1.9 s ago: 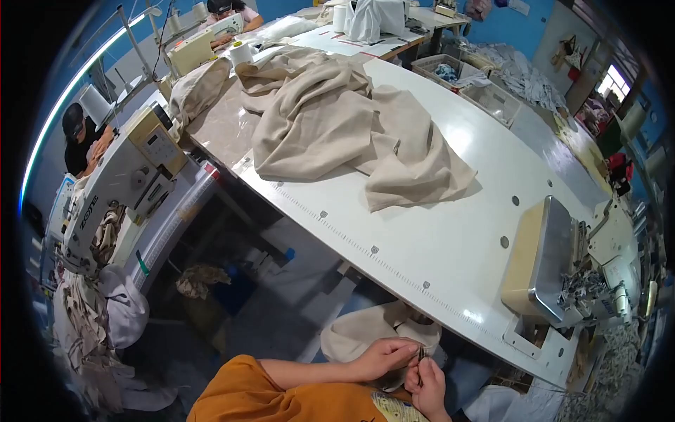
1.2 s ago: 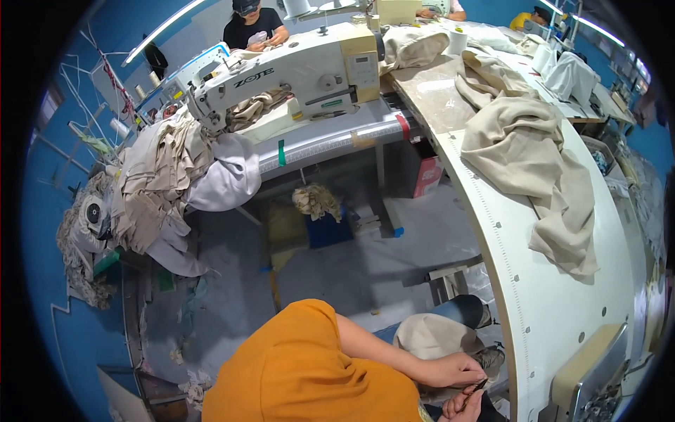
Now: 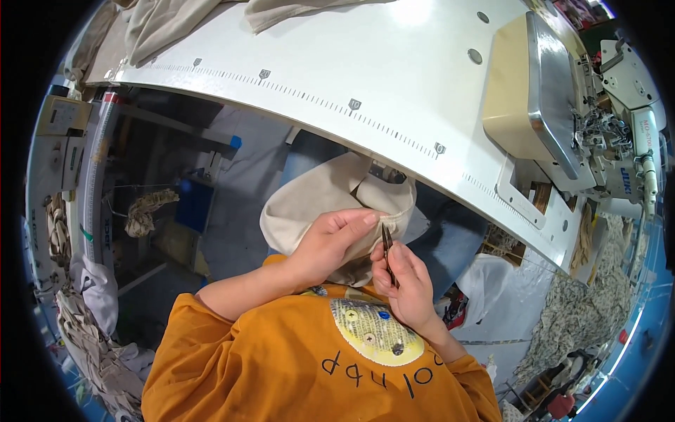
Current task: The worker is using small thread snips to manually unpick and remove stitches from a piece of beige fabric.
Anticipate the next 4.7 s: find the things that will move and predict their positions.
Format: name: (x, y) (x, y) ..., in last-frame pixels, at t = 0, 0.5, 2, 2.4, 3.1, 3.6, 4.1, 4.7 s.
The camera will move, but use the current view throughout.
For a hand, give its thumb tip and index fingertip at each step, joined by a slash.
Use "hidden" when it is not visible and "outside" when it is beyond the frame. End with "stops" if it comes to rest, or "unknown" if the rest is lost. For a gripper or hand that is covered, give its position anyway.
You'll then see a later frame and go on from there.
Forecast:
thread snips: (388, 251) hidden (395, 254) (412, 253) (390, 257) (391, 259) (394, 262) (409, 277)

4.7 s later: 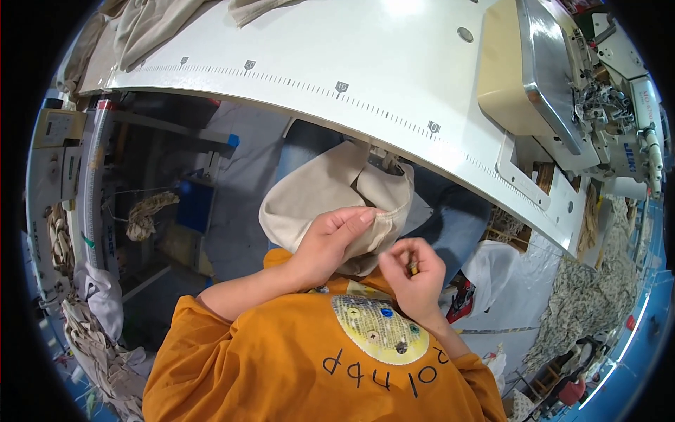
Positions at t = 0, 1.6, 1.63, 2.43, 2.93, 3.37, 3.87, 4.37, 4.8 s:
beige fabric piece: (337, 192) (346, 204) stops
thread snips: (411, 264) (407, 255) (406, 255) (405, 254) (399, 265) stops
left hand: (367, 213)/(387, 217) (368, 245)/(375, 238) (367, 243)/(375, 236) (374, 246)/(373, 240) (371, 240)/(379, 233) (372, 243)/(380, 236) stops
right hand: (381, 260)/(390, 256) (388, 256)/(397, 246) (388, 256)/(397, 246) (385, 256)/(392, 247) (415, 258)/(386, 272) (410, 258)/(384, 274) stops

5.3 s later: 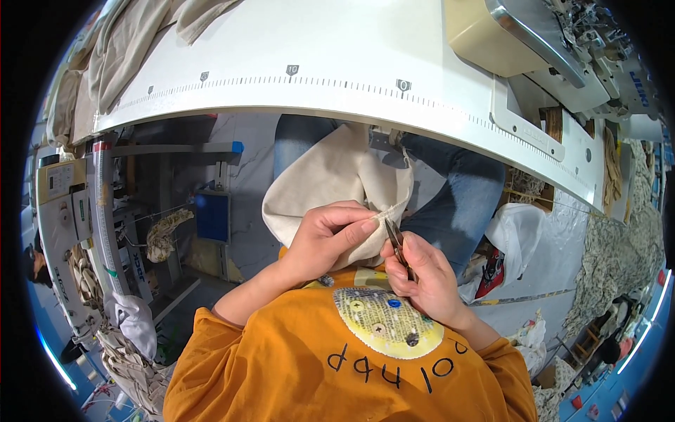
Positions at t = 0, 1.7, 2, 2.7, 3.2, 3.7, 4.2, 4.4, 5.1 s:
thread snips: hidden hidden (398, 246) (397, 246) (396, 247) (411, 244) (404, 246) (400, 246) (404, 252)

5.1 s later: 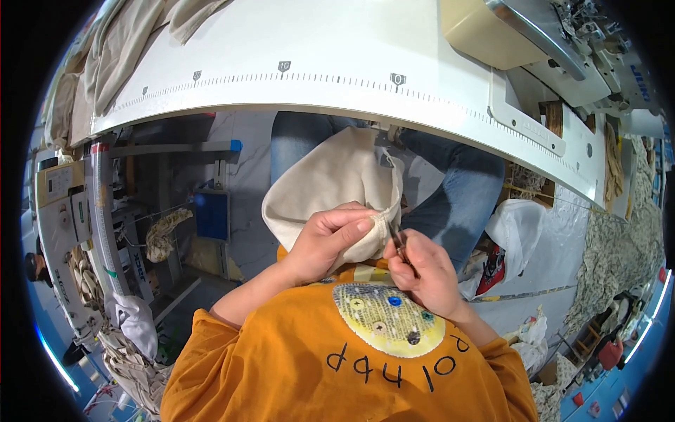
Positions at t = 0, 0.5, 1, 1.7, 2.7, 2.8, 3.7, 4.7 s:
beige fabric piece: (335, 190) (335, 189) (338, 191) (339, 190) (365, 190) (365, 189) (354, 188) (355, 211)
thread snips: (402, 249) (398, 246) (399, 246) (409, 239) (418, 232) (415, 233) (408, 246) (416, 306)
left hand: (364, 222)/(382, 219) (367, 225)/(383, 217) (367, 224)/(385, 220) (363, 220)/(380, 216) (348, 197)/(354, 187) (344, 192)/(350, 183) (360, 236)/(363, 225) (356, 286)/(353, 271)
right hand: (416, 236)/(392, 253) (409, 235)/(388, 253) (411, 233)/(388, 253) (382, 248)/(396, 227) (389, 227)/(396, 217) (388, 229)/(395, 219) (381, 244)/(393, 230) (392, 296)/(412, 285)

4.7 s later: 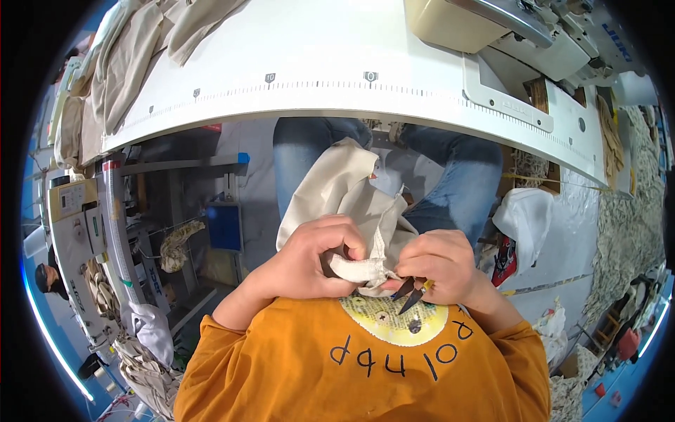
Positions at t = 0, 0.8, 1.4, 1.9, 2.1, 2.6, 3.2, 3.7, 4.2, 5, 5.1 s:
beige fabric piece: (348, 204) (350, 193) (339, 190) (340, 191) (343, 191) stops
thread snips: (413, 292) (406, 245) (405, 233) (411, 240) (412, 240) (403, 257) (402, 256) (414, 252) (416, 241) (412, 255) (409, 256)
left hand: (355, 276)/(349, 261) (350, 234)/(349, 239) (361, 240)/(359, 235) (373, 240)/(373, 231) (374, 240)/(375, 232) (376, 238)/(379, 226) (376, 240)/(380, 228) (380, 246)/(384, 235) (377, 240)/(382, 230) (377, 233)/(383, 223) (377, 234)/(382, 224)
right hand: (390, 284)/(408, 271) (385, 259)/(389, 248) (395, 232)/(399, 219) (392, 238)/(400, 227) (397, 235)/(403, 224) (420, 246)/(394, 270) (417, 240)/(391, 267) (421, 248)/(407, 262) (395, 243)/(407, 231) (426, 245)/(402, 269) (419, 242)/(399, 270)

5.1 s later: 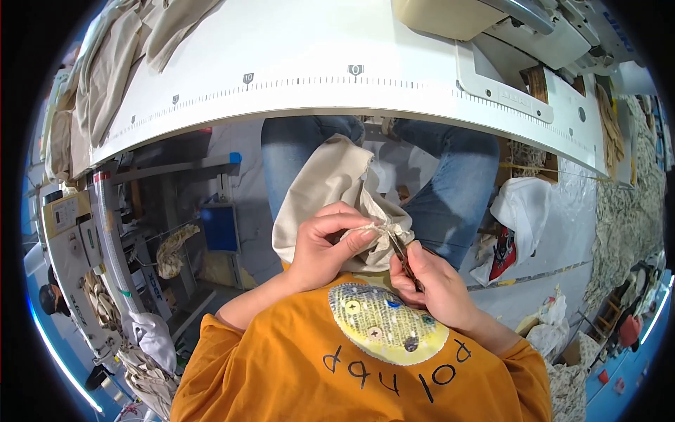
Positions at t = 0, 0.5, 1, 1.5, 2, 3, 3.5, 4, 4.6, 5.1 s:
beige fabric piece: (337, 192) (338, 193) (339, 193) (338, 194) (341, 194) (341, 195) (343, 194) (340, 196) (340, 193) (352, 194)
thread snips: (404, 258) (404, 259) (403, 260) (406, 267) (405, 258) (452, 240) (439, 223) (424, 233) (440, 209) (439, 169)
left hand: (370, 237)/(376, 226) (372, 239)/(376, 227) (372, 239)/(376, 228) (372, 239)/(377, 228) (372, 239)/(379, 227) (376, 241)/(382, 232) (375, 240)/(379, 231) (373, 236)/(372, 225) (365, 221)/(377, 223) (327, 198)/(340, 204)
right hand: (414, 244)/(395, 273) (415, 243)/(393, 273) (416, 241)/(393, 272) (418, 252)/(397, 284) (417, 240)/(394, 272) (417, 251)/(424, 236) (410, 228)/(420, 227) (395, 242)/(407, 233) (414, 211)/(420, 197) (410, 188)/(415, 163)

